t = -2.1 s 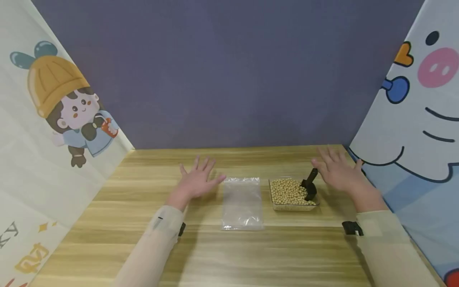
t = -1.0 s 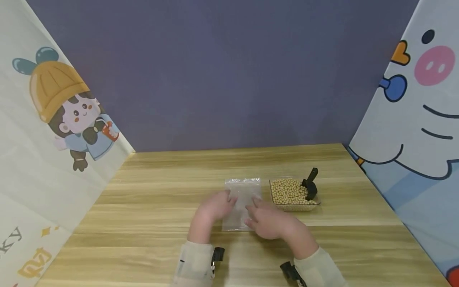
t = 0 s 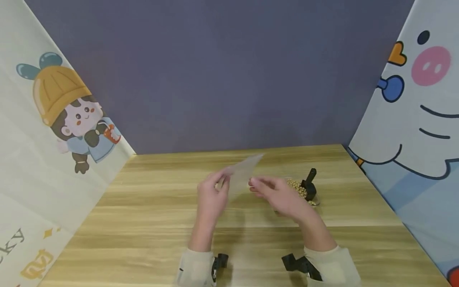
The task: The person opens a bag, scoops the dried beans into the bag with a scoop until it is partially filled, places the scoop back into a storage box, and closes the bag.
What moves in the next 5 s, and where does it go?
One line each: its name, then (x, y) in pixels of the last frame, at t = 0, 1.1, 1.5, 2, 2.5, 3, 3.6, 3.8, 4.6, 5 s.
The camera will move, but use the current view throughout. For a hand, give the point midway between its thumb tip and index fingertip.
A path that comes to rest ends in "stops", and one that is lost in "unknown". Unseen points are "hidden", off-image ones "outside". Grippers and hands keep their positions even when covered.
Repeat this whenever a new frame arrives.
clear zip plastic bag: (240, 173) (253, 177) (249, 192) (251, 199) (251, 197) (251, 192) (248, 191) (254, 189) (242, 192) (232, 191)
left hand: (232, 174) (250, 187) (250, 191) (247, 193) (250, 191) (247, 186) (231, 189) (246, 189) (252, 185) (242, 180)
right hand: (252, 182) (248, 195) (250, 197) (252, 194) (253, 191) (259, 186) (271, 187) (268, 187) (265, 189) (301, 160)

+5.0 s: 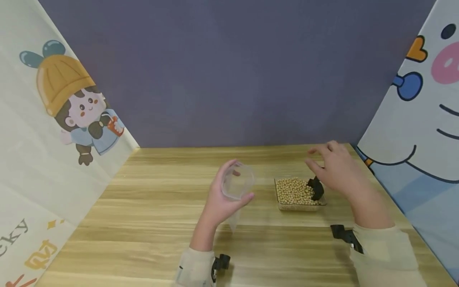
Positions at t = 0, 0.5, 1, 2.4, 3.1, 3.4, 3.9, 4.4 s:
clear zip plastic bag: (237, 190) (238, 190) (239, 191) (242, 191) (253, 189) stops
black plastic scoop: (316, 187) (318, 184) (325, 180) (306, 188) (305, 175) (288, 172) (288, 169) (326, 175)
left hand: (248, 178) (249, 178) (251, 180) (254, 182) (264, 181) (268, 181) (270, 180) (266, 179)
right hand: (309, 160) (319, 178) (335, 173) (318, 191) (322, 173) (304, 169) (304, 165) (340, 173)

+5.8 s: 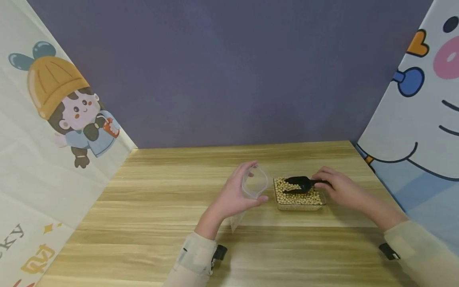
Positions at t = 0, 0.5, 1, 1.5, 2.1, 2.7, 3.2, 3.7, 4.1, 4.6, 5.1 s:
black plastic scoop: (303, 184) (309, 174) (287, 174) (287, 175) (332, 184) (325, 191) (312, 194) (305, 194) (310, 193) (316, 189) (310, 178)
right hand: (316, 185) (327, 174) (304, 169) (304, 170) (349, 179) (342, 188) (327, 194) (318, 196) (325, 194) (334, 190) (329, 176)

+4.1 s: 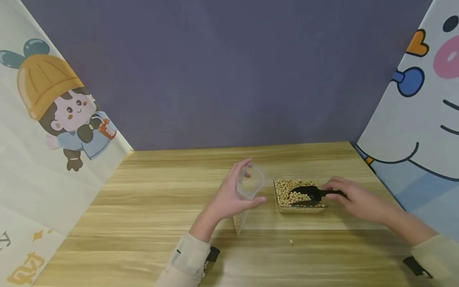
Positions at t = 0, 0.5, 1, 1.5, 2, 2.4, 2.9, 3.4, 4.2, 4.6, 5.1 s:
black plastic scoop: (311, 195) (318, 190) (312, 179) (290, 166) (278, 168) (279, 167) (307, 164) (328, 183) (306, 189) (300, 189) (309, 188)
right hand: (327, 195) (336, 191) (332, 177) (311, 163) (296, 162) (297, 162) (327, 159) (341, 178) (320, 191) (313, 192) (325, 189)

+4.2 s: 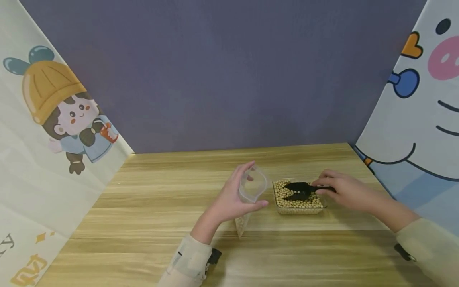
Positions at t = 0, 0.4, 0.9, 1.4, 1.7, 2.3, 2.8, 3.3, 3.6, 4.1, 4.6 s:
black plastic scoop: (304, 190) (298, 190) (307, 188) (308, 168) (292, 168) (285, 174) (322, 178) (320, 181) (312, 183) (303, 185) (302, 186)
right hand: (318, 192) (311, 193) (323, 190) (327, 168) (311, 163) (302, 166) (341, 175) (335, 178) (326, 181) (315, 184) (314, 186)

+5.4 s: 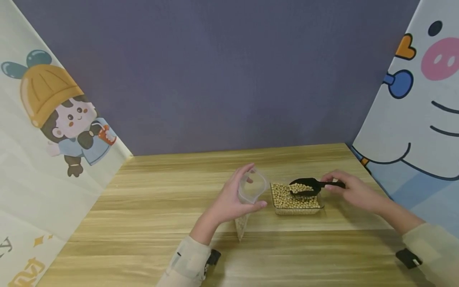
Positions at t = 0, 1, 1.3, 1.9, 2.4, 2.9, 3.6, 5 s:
black plastic scoop: (310, 187) (283, 165) (280, 165) (279, 164) (325, 181) (319, 193) (303, 198) (307, 186)
right hand: (326, 185) (301, 158) (295, 158) (299, 157) (338, 175) (333, 188) (315, 200) (325, 184)

